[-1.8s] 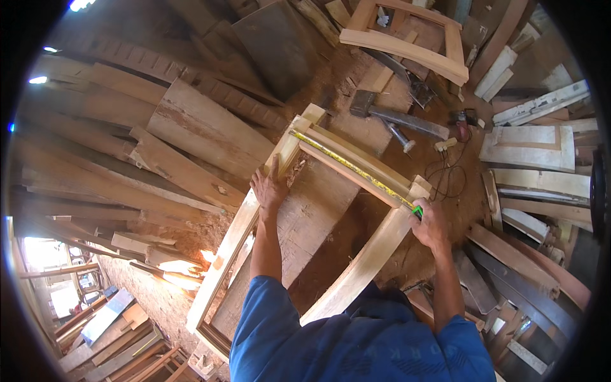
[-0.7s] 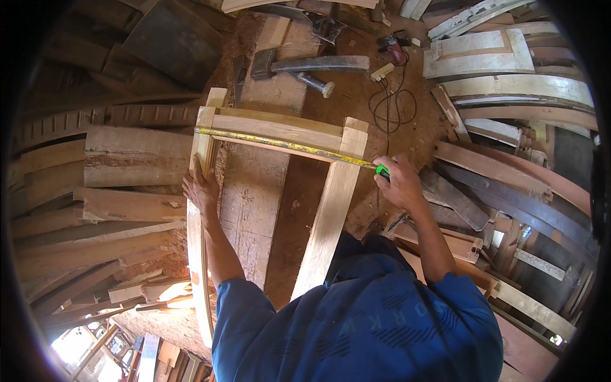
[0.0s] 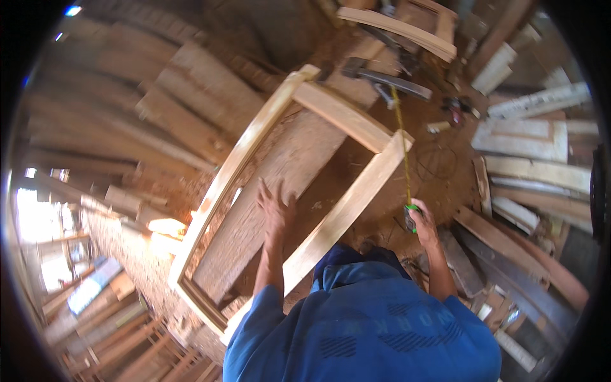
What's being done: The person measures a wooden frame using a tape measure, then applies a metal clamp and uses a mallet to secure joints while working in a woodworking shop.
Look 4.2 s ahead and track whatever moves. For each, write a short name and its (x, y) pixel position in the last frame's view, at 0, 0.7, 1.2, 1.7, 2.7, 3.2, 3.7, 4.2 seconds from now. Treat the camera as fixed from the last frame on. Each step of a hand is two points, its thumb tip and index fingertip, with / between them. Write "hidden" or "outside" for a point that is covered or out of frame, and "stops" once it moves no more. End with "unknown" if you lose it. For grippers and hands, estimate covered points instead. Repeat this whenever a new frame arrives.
green tape measure with yellow blade: (411, 217) (362, 282) (319, 308) (310, 308) (184, 329) (186, 322) (190, 326) (190, 326)
left hand: (293, 196)/(281, 179) (285, 302)/(265, 296) (226, 323)/(218, 322) (231, 324)/(235, 322) (221, 367)/(224, 366) (182, 352)/(184, 350) (175, 342)/(179, 342) (127, 295)/(129, 294)
right hand: (408, 213)/(409, 203) (359, 271)/(355, 266) (317, 299)/(318, 289) (311, 309)/(312, 294) (191, 323)/(182, 312) (191, 320)/(183, 306) (147, 311)/(147, 304) (161, 284)/(162, 286)

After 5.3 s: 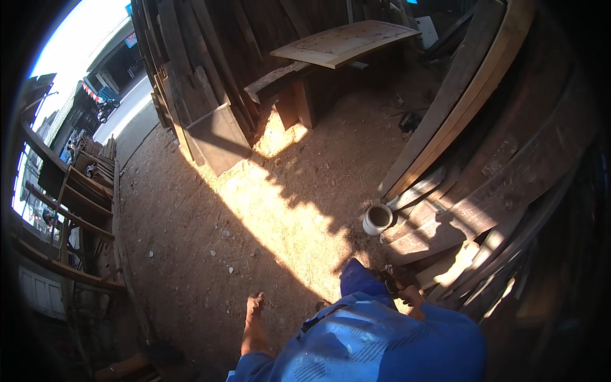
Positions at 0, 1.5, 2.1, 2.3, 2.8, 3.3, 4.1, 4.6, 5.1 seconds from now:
long metal bar clamp: hidden (472, 95) (472, 95) (475, 96) (467, 89) (466, 78) (450, 43) (421, 46) (426, 68)
left hand: (262, 293)/(264, 295) (348, 69)/(345, 63) (345, 68)/(337, 64) (343, 68)/(334, 63) (342, 70)/(332, 65) (341, 70)/(332, 65) (352, 68)/(343, 65) (412, 59)/(413, 59) (412, 78)/(414, 79)
right hand: (398, 292)/(401, 298) (411, 104)/(415, 107) (480, 93)/(483, 100) (484, 93)/(487, 101) (473, 82)/(470, 88) (473, 72)/(469, 75) (448, 35)/(448, 37) (416, 17)/(414, 23) (431, 35)/(425, 40)

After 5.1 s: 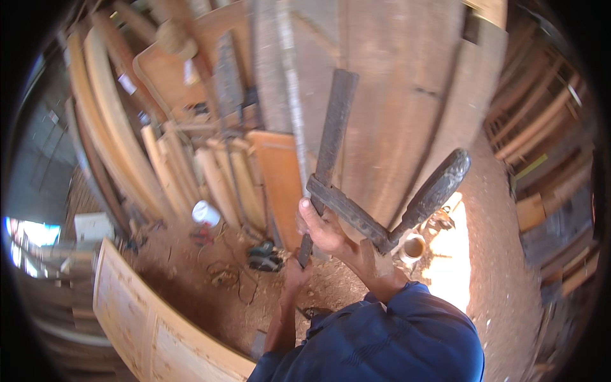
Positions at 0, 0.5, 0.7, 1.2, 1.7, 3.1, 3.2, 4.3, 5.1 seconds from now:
long metal bar clamp: (311, 229) (465, 257) (487, 246) (508, 207) (507, 180) (458, 91) (456, 90) (388, 53) (357, 55)
left hand: (309, 258)/(306, 255) (421, 286)/(414, 282) (457, 272)/(449, 273) (492, 232)/(487, 232) (505, 184)/(501, 185) (462, 90)/(459, 90) (460, 89)/(457, 90) (389, 50)/(388, 50) (359, 51)/(355, 49)
right hand: (302, 201)/(306, 221) (509, 230)/(498, 243) (517, 219)/(512, 223) (530, 184)/(533, 178) (524, 161)/(525, 157) (464, 80)/(463, 79) (462, 79)/(461, 78) (393, 43)/(392, 44) (357, 44)/(356, 45)

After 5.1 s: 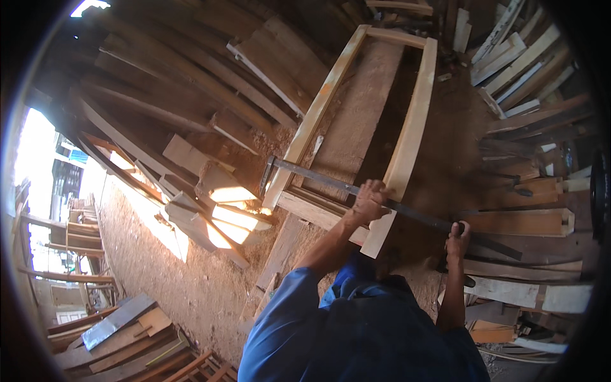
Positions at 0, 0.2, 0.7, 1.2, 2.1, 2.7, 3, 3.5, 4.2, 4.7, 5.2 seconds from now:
long metal bar clamp: (382, 202) (395, 201) (379, 203) (379, 202) (395, 205) (394, 207) (392, 208) (395, 209) (395, 212) (377, 201) (385, 203)
left hand: (381, 205)/(385, 190) (298, 178)/(282, 168) (267, 172)/(264, 176) (273, 179)/(271, 177) (279, 178)/(276, 177) (276, 172)/(272, 176) (270, 176)/(266, 179) (272, 171)/(269, 178) (275, 174)/(273, 180) (272, 182)/(274, 184) (277, 190)/(277, 188)
right hand: (455, 223)/(459, 223) (456, 217)/(459, 217) (455, 225)/(463, 225) (435, 220)/(442, 218) (449, 221)/(456, 220) (440, 221)/(435, 224) (442, 226)/(438, 228) (447, 230)/(433, 236) (414, 221)/(409, 227) (416, 216)/(412, 228) (414, 218)/(417, 225)

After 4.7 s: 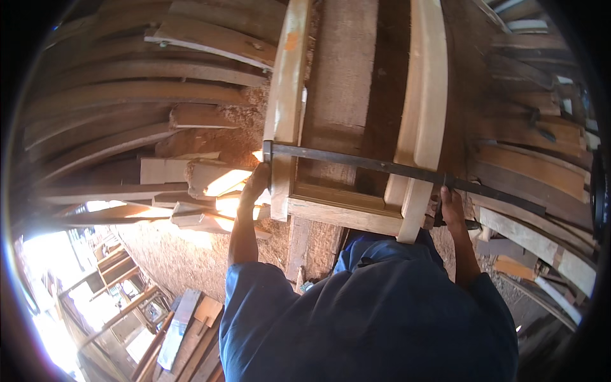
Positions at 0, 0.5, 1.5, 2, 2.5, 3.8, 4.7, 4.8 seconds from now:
left hand: (266, 169)/(269, 169) (275, 173)/(274, 170) (271, 168)/(261, 168) (379, 231)/(377, 226) (387, 230)/(387, 233) (387, 229)/(386, 230) (391, 237)/(388, 235) (391, 236)/(388, 234)
right hand: (443, 185)/(438, 194) (442, 190)/(444, 191) (444, 229)/(452, 219) (428, 238)/(436, 226) (433, 230)/(440, 221) (440, 233)/(444, 219) (438, 239)/(440, 225) (437, 238)/(441, 223)

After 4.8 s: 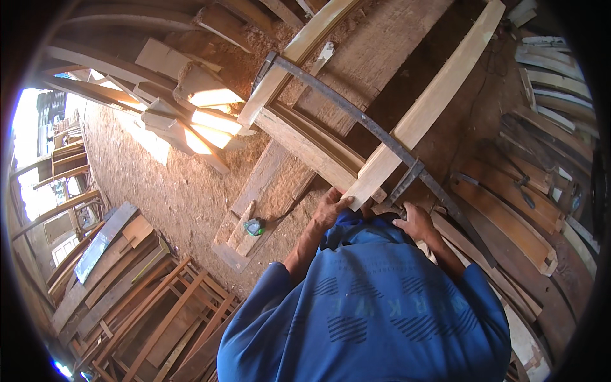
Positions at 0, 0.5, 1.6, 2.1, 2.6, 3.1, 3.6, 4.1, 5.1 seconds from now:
long metal bar clamp: (390, 140) (392, 142) (381, 131) (388, 142) (391, 144) (400, 152) (406, 146) (373, 125) (385, 126)
light rectangular wooden frame: (365, 83) (365, 83) (365, 83) (365, 83) (365, 83) (365, 83) (365, 83) (386, 49) (356, 50)
left hand: (352, 199)/(349, 197) (349, 192)/(350, 194) (353, 190)/(351, 192) (344, 187)/(345, 192) (341, 183)/(342, 187) (340, 181)/(344, 181) (321, 173)/(327, 179) (327, 178)/(339, 181) (291, 161)/(294, 167)
right hand: (395, 223)/(402, 211) (401, 227)/(403, 216) (400, 224)/(409, 212) (401, 221)/(405, 212) (393, 216)/(400, 206) (408, 219)/(411, 203) (463, 181)/(466, 175) (319, 163)/(317, 146) (405, 188)/(410, 189)

